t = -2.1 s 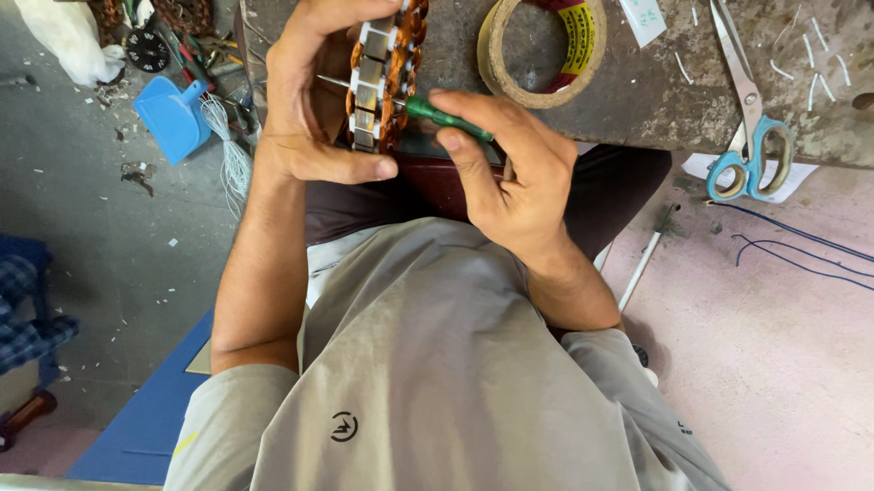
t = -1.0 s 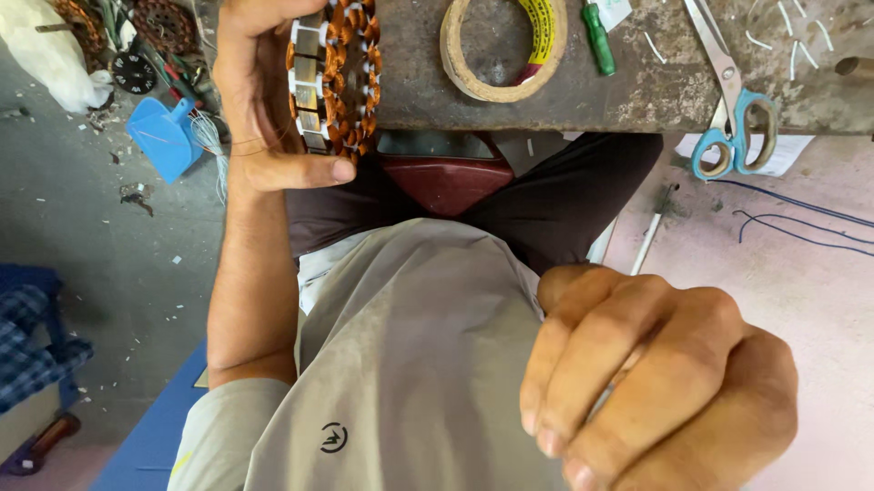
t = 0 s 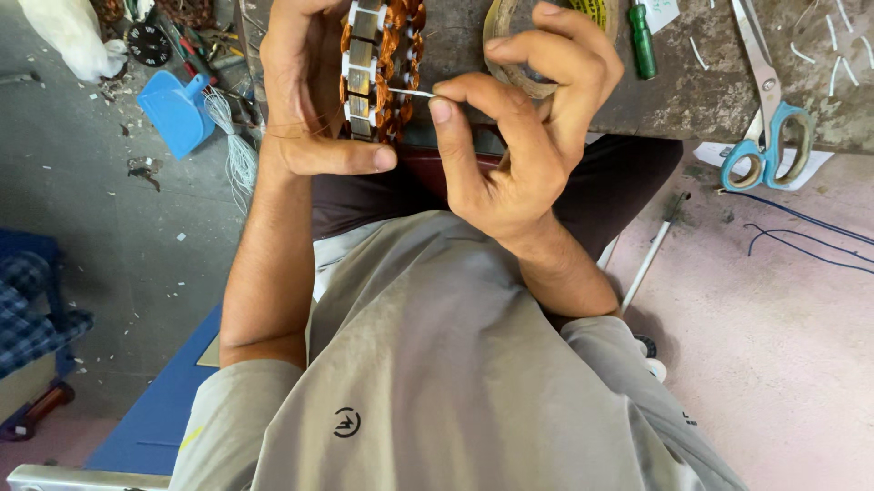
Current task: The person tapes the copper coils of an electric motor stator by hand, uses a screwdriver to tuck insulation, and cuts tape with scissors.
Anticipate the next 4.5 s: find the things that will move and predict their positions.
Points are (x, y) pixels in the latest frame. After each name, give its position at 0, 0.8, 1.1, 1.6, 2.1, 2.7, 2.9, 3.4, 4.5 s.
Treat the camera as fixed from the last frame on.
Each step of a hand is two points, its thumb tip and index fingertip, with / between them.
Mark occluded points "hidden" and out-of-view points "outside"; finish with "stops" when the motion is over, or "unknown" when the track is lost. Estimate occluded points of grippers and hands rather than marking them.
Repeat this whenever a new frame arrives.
motor stator with copper coils: (378, 68) (392, 68) (405, 61) (418, 52) stops
thin copper wire: hidden hidden (446, 102) (557, 124) (560, 143) (580, 170) (574, 192) hidden (460, 156)
left hand: (392, 154)/(345, 1) (410, 160)/(378, 2) (429, 162)/(399, 1) (439, 151)/outside (475, 263)/(473, 292) (552, 201)/(576, 165) (544, 199)/(564, 178) (510, 185)/(513, 183) (446, 148)/(434, 145)
right hand: (434, 102)/(449, 93) (420, 103)/(427, 89) (470, 104)/(479, 95) (593, 132)/(605, 136) (592, 160)/(604, 159) (566, 174)/(589, 168) (583, 185)/(599, 179) (513, 179)/(514, 163) (471, 154)/(481, 137)

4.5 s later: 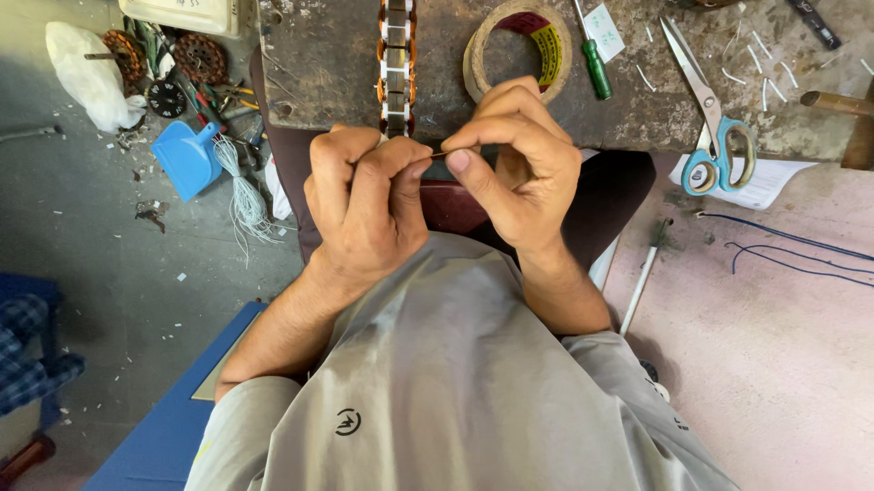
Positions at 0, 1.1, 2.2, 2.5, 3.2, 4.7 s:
motor stator with copper coils: (396, 65) (396, 65) (393, 83) stops
thin copper wire: (438, 154) (424, 91) hidden hidden hidden hidden
left hand: (426, 148)/(415, 144) (355, 81)/(364, 84) (367, 89)/(366, 96) (372, 89)/(365, 93) (365, 93)/(359, 79) (356, 74)/(345, 73)
right hand: (448, 152)/(455, 138) (442, 93)/(447, 88) (447, 100)/(431, 88) (430, 93)/(436, 83) (425, 71)/(394, 34) (427, 65)/(392, 41)

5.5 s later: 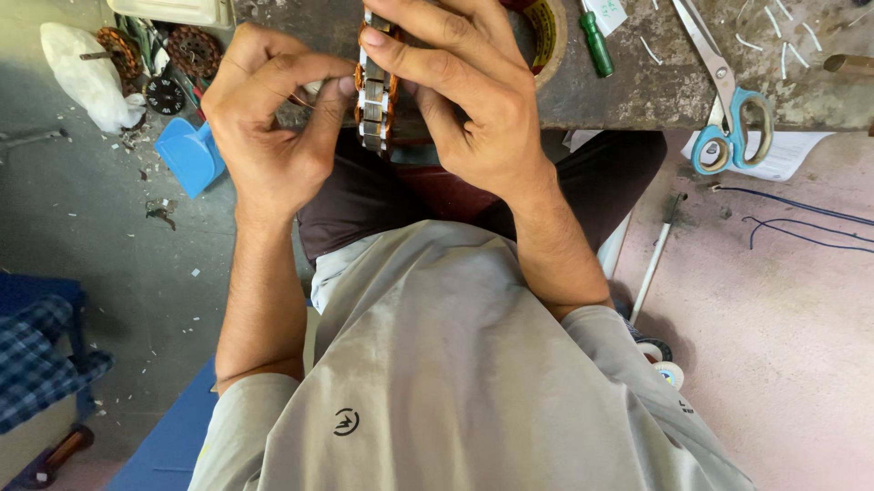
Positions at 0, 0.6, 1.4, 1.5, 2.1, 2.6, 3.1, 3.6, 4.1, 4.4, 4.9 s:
motor stator with copper coils: (377, 85) (390, 69) (412, 64) (410, 69) (400, 67) (397, 52) (404, 56) (398, 60) stops
green-handled screwdriver: (589, 22) (589, 22) (589, 22) (589, 22) (589, 22) (589, 22) (589, 22) (604, 21) (529, 118) (486, 104) (468, 94)
white insulation strip: (352, 78) (362, 80) (389, 100) (388, 103) hidden hidden hidden hidden hidden hidden hidden
white insulation strip: (650, 50) (664, 50) (597, 64) (531, 84) (426, 82) (650, 428) hidden hidden hidden hidden hidden
left hand: (343, 84)/(343, 65) (404, 200)/outside (441, 150)/(406, 20) (443, 152)/(407, 22) (436, 154)/(382, 16) (438, 161)/(382, 8) (439, 168)/(388, 12) (427, 158)/(367, 14) (434, 162)/(377, 20) (433, 161)/(373, 17) (427, 162)/(381, 23)
right hand: (417, 65)/(373, 35) (680, 65)/(689, 52) (613, 73)/(641, 61) (558, 82)/(577, 69) (460, 85)/(453, 80) (681, 357)/(712, 357) (768, 434)/(744, 442) (591, 67)/(622, 45) (559, 128)/(560, 116) (503, 117)/(504, 103) (489, 103)/(483, 92)

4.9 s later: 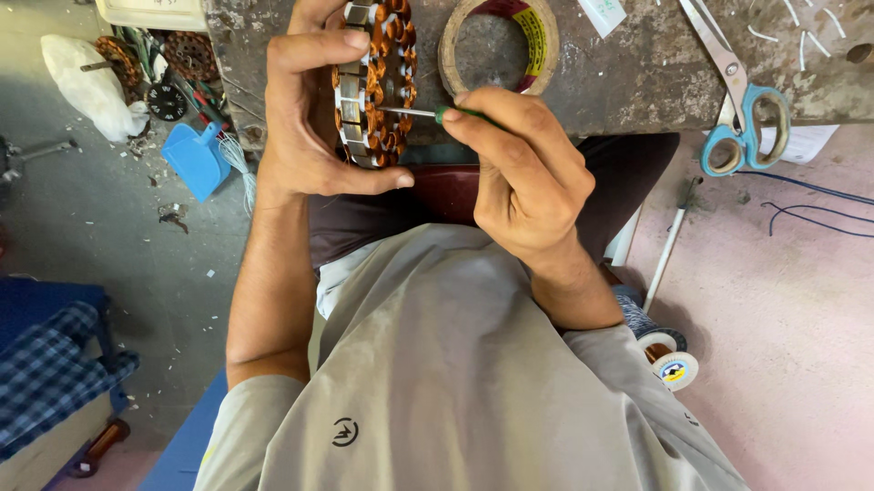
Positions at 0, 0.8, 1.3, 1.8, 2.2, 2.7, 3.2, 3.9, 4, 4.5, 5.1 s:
motor stator with copper coils: (374, 85) (381, 83) (385, 83) (388, 83) (393, 87) (408, 101) (382, 98) (375, 84) (378, 90) (380, 88) (385, 81)
green-handled screwdriver: (442, 116) (449, 113) (446, 110) (447, 111) (440, 113) (488, 114) (625, 25) (629, 39) stops
white insulation strip: hidden (350, 124) (357, 124) (361, 124) (363, 129) (374, 138) hidden hidden hidden hidden hidden
white insulation strip: hidden hidden hidden hidden hidden hidden hidden hidden (481, 298) (395, 104) (391, 109)
left hand: (411, 178)/(348, 44) (423, 180)/(372, 49) (427, 177)/(379, 51) (427, 176)/(384, 51) (433, 171)/(396, 59) (421, 173)/(411, 73) (413, 186)/(379, 66) (412, 162)/(317, 10) (410, 169)/(335, 36) (419, 171)/(343, 40) (424, 186)/(361, 44)
right hand: (468, 120)/(459, 112) (475, 115)/(468, 111) (471, 114)/(461, 110) (472, 110)/(460, 96) (460, 108)/(449, 92) (513, 110)/(521, 92) (646, 49)/(649, 30) (595, 424)/(606, 413) (508, 263)/(545, 258) (416, 112)/(422, 94) (405, 109)/(411, 97)

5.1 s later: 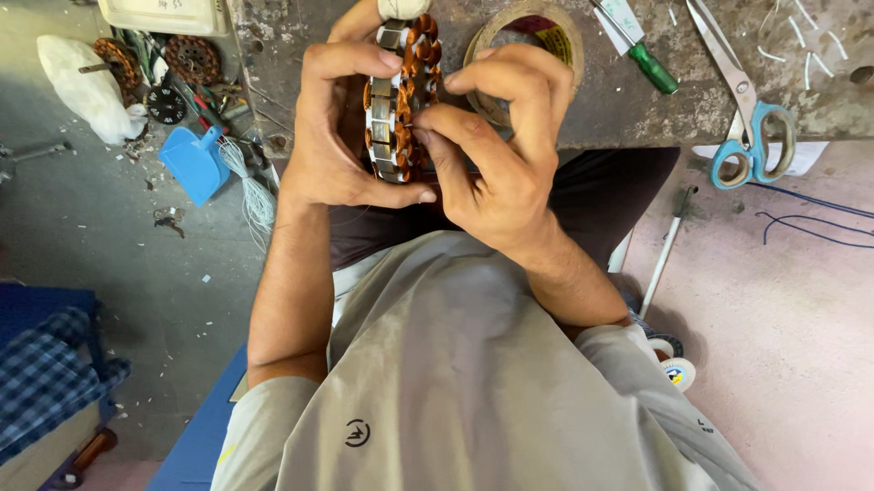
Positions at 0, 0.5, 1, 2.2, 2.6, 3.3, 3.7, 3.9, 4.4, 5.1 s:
motor stator with copper coils: (402, 100) (405, 106) (424, 106) (430, 129) stops
white insulation strip: hidden (379, 146) (397, 140) (402, 150) (402, 150) (402, 150) (402, 150) (402, 150) (402, 150) hidden
thin copper wire: hidden (450, 124) (541, 135) (563, 195) (529, 190) (462, 181) (463, 186) (459, 187) (465, 162) (453, 119)
left hand: (435, 200)/(382, 65) (449, 198)/(401, 66) (457, 186)/(425, 64) (525, 216)/(543, 192) (503, 221)/(517, 217) (439, 189)/(431, 191) (456, 188)/(447, 182) (447, 190)/(443, 184) (397, 169)/(382, 164) (385, 124)/(380, 110)
right hand: (421, 127)/(429, 115) (472, 116)/(477, 113) (565, 134)/(577, 134) (609, 202)/(601, 185) (503, 205)/(505, 177) (487, 162)/(493, 151) (473, 185)/(485, 174) (466, 189)/(480, 176) (497, 145)/(499, 138) (472, 120)/(480, 113)

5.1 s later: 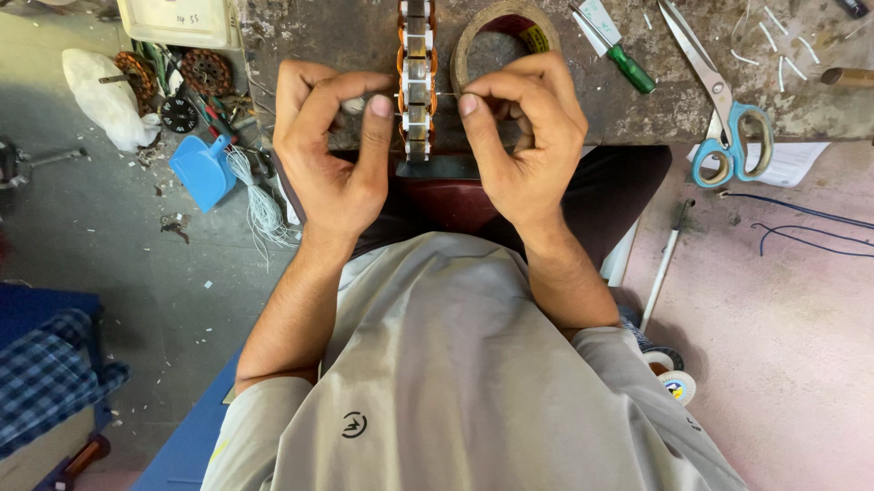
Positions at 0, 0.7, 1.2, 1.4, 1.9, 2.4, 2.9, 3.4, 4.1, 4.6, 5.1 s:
motor stator with copper coils: (417, 79) (417, 78) (416, 79) (416, 80) (421, 80) (422, 80) (421, 79) (415, 77) (410, 77) (398, 78) (411, 81)
left hand: (383, 96)/(378, 83) (393, 105)/(390, 94) (395, 99)/(390, 90) (396, 98)/(387, 89) (370, 85)/(360, 83) (375, 96)/(365, 86) (393, 99)/(383, 89) (393, 95)/(377, 87) (375, 90)/(364, 95) (359, 84)/(349, 86) (383, 86)/(373, 84)
right hand: (467, 94)/(474, 87) (472, 106)/(455, 92) (448, 97)/(458, 72) (450, 91)/(450, 46) (459, 87)/(426, 50) (455, 94)/(427, 58) (458, 93)/(470, 66) (449, 87)/(448, 79) (436, 76)/(446, 77) stops

